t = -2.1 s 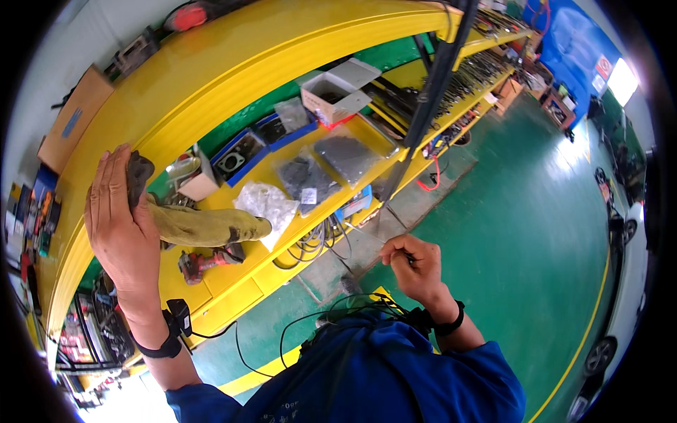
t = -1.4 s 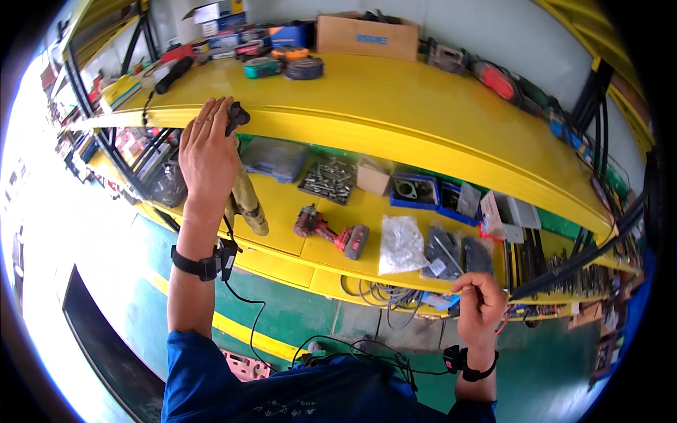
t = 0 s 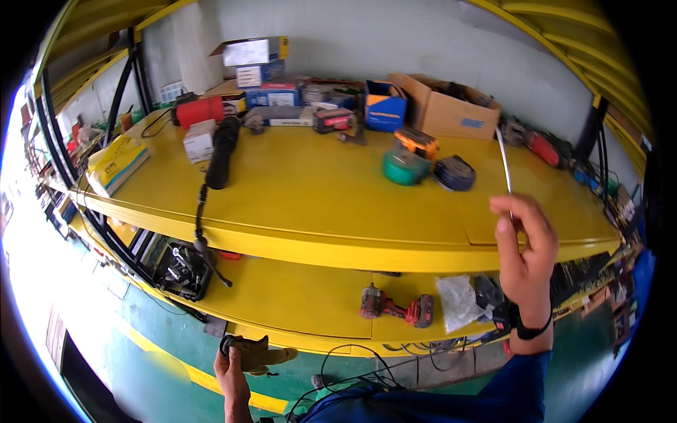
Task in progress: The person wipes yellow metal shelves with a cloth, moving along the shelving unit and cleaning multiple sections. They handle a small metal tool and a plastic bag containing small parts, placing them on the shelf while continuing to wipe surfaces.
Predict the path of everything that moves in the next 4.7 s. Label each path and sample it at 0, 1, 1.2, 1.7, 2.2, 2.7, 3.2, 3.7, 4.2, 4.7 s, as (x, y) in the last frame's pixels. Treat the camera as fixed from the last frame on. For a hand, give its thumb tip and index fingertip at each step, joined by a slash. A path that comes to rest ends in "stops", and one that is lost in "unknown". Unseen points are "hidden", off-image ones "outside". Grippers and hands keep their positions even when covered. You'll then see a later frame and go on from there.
yellow and grey cloth: (254, 354) (160, 350) (136, 369) (118, 357) (88, 300) (83, 286) (79, 283) (92, 289) (113, 298) (145, 329)
thin metal hex key: (506, 171) (238, 299) (182, 323) (122, 323) (84, 305) (75, 278) (72, 274) (91, 287) (117, 297) (157, 316)
left hand: (232, 348)/(238, 342) (149, 344)/(156, 337) (127, 366)/(132, 360) (109, 350)/(116, 348) (81, 299)/(93, 300) (74, 271)/(82, 273) (73, 266)/(79, 274) (90, 286)/(98, 285) (113, 297)/(120, 297) (145, 315)/(149, 322)
right hand: (509, 218)/(501, 202) (251, 316)/(245, 314) (195, 332)/(189, 332) (124, 324)/(119, 321) (87, 306)/(83, 299) (92, 303)/(91, 287) (86, 296)/(86, 286) (90, 296)/(94, 285) (111, 303)/(113, 287) (151, 326)/(156, 322)

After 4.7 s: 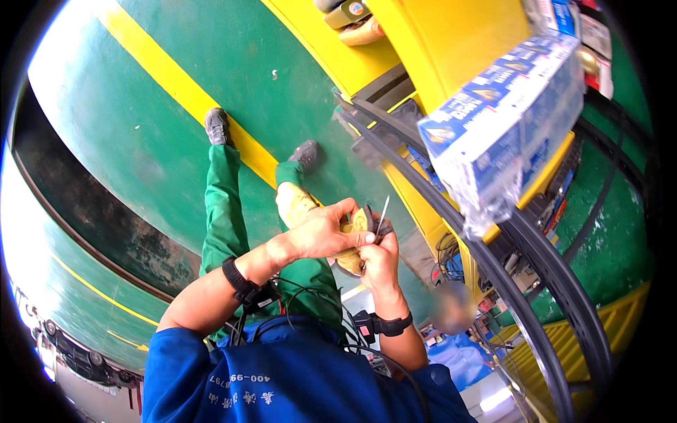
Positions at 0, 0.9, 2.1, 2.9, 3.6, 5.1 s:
yellow and grey cloth: (323, 224) (379, 122) (371, 175) (332, 122) (340, 120) hidden
thin metal hex key: (382, 218) (394, 232) (385, 247) (392, 254) hidden hidden
left hand: (370, 236)/(355, 228) (426, 150)/(428, 138) (404, 211)/(413, 184) (356, 140)/(340, 117) (348, 142)/(352, 130) unknown
right hand: (361, 243)/(363, 217) (375, 250)/(377, 233) (367, 268)/(364, 259) (372, 269)/(370, 261) (370, 263)/(369, 254) unknown

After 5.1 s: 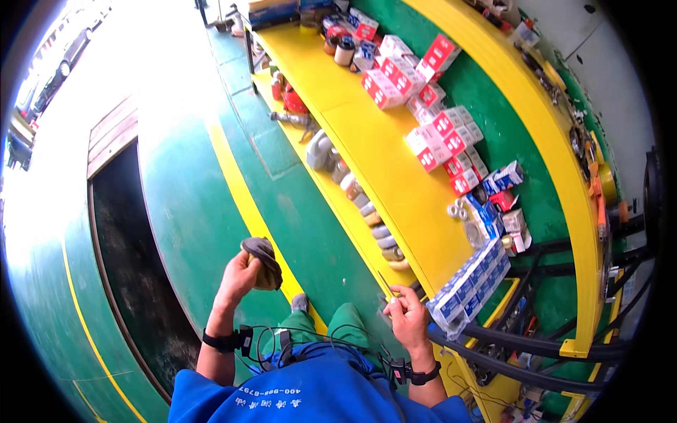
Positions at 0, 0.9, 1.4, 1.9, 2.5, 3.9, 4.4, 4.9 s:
yellow and grey cloth: (263, 264) (207, 180) (138, 167) (115, 141) (130, 63) outside outside outside
thin metal hex key: (388, 288) (333, 162) (263, 119) (205, 85) (214, 32) (225, 11) (209, 16) (203, 10)
left hand: (258, 258)/(263, 251) (198, 179)/(201, 170) (129, 170)/(131, 162) (105, 140)/(109, 134) (120, 65)/(122, 63) outside outside outside
right hand: (393, 299)/(393, 288) (347, 176)/(337, 169) (273, 132)/(265, 127) (208, 87)/(210, 82) (211, 32)/(213, 32) (220, 12)/(225, 13) (201, 16)/(207, 16) (189, 14)/(197, 7)

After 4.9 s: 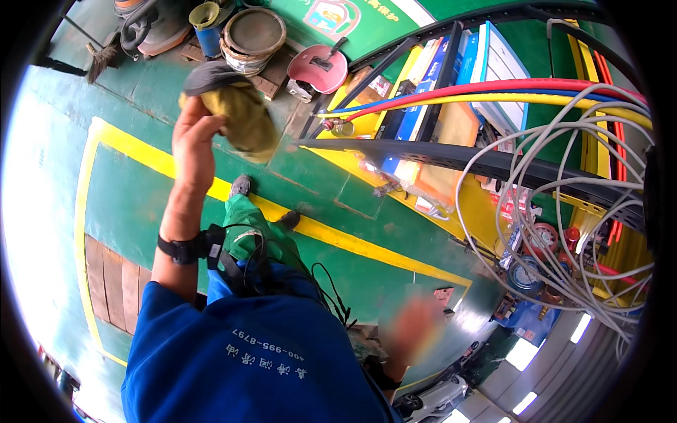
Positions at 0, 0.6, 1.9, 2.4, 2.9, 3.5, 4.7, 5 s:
yellow and grey cloth: (235, 109) (194, 157) (403, 119) (411, 116) (380, 125) (354, 171) (395, 272) (410, 286)
thin metal hex key: (414, 281) (398, 276) (380, 281) (378, 306) (390, 298) (382, 286) (392, 297) (405, 315)
left hand: (218, 116)/(221, 83) (174, 147)/(178, 142) (392, 139)/(403, 130) (400, 137)/(413, 130) (366, 138)/(380, 131) (343, 169)/(382, 143) (387, 272)/(415, 258) (407, 283)/(429, 275)
right hand: (402, 307)/(418, 298) (385, 308)/(402, 293) (377, 296)/(376, 288) (374, 318)/(373, 311) (384, 312)/(383, 304) (380, 300)/(381, 292) (385, 302)/(392, 295) (395, 324)/(399, 319)

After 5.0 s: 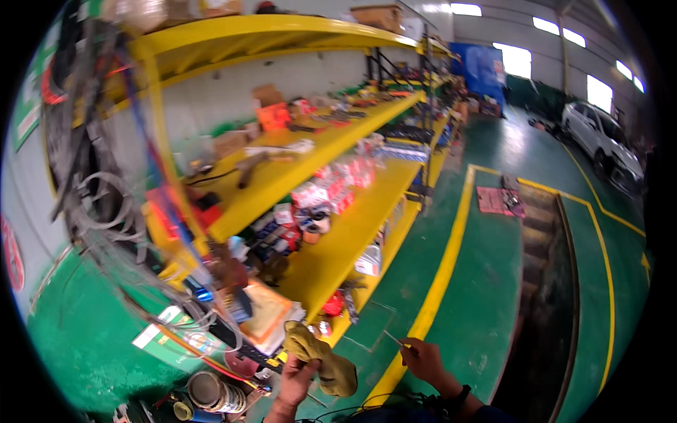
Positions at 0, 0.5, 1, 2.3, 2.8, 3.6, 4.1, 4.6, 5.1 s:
yellow and grey cloth: (320, 360) (357, 300) (409, 218) (444, 152) (459, 130) (455, 122) (451, 120) (451, 116) (440, 127)
thin metal hex key: (395, 339) (486, 297) (511, 239) (499, 160) (507, 157) (495, 132) (490, 122) (483, 117) (481, 114)
left hand: (316, 363)/(311, 344) (349, 299)/(345, 282) (406, 217)/(401, 207) (441, 149)/(437, 145) (458, 129)/(455, 126) (454, 120)/(451, 119) (448, 116)/(445, 117) (448, 113)/(444, 114) (437, 126)/(431, 122)
right hand: (403, 349)/(402, 343) (491, 303)/(489, 303) (515, 245)/(513, 245) (500, 162)/(498, 161) (509, 156)/(507, 157) (495, 126)/(494, 128) (490, 121)/(490, 124) (485, 115)/(485, 117) (480, 112)/(481, 114)

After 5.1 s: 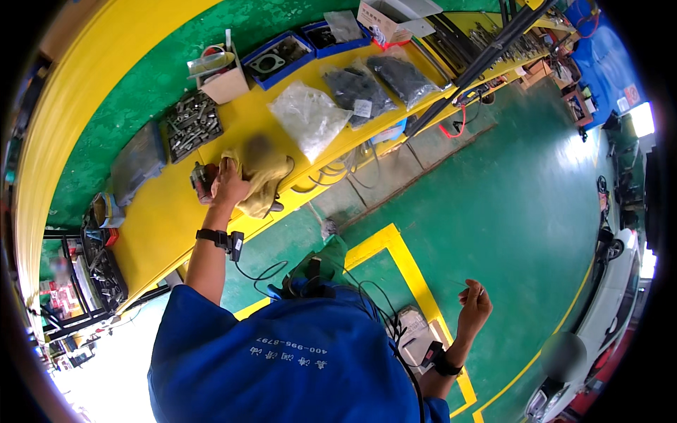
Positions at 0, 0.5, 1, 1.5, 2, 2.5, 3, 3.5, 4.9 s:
yellow and grey cloth: (257, 184) (235, 204) (207, 245) (243, 272) (307, 171) (296, 146) (315, 77) (305, 134) (301, 143)
thin metal hex key: (465, 287) (450, 178) hidden hidden hidden hidden hidden hidden hidden
clear bag of white parts: (310, 117) (310, 117) (307, 118) (257, 183) (239, 148) stops
labelled bag of dark parts: (358, 93) (358, 93) (358, 93) (358, 93) (352, 98) (354, 104) (374, 106) (371, 109) (355, 100)
red cordless impact wrench: (224, 173) (210, 186) (172, 204) stops
left hand: (245, 176)/(229, 154) (222, 202)/(209, 183) (206, 264)/(192, 252) (234, 269)/(222, 259) (279, 156)/(265, 150) (305, 149)/(282, 131) (324, 86)/(316, 68) (310, 145)/(306, 125) (317, 99)/(310, 90)
right hand: (476, 282)/(466, 283) (458, 161)/(454, 171) (321, 130)/(321, 110) (261, 164)/(260, 143) (358, 122)/(366, 101) (351, 108)/(367, 93) (372, 112)/(380, 110) (375, 111)/(380, 109) (354, 81)/(355, 79)

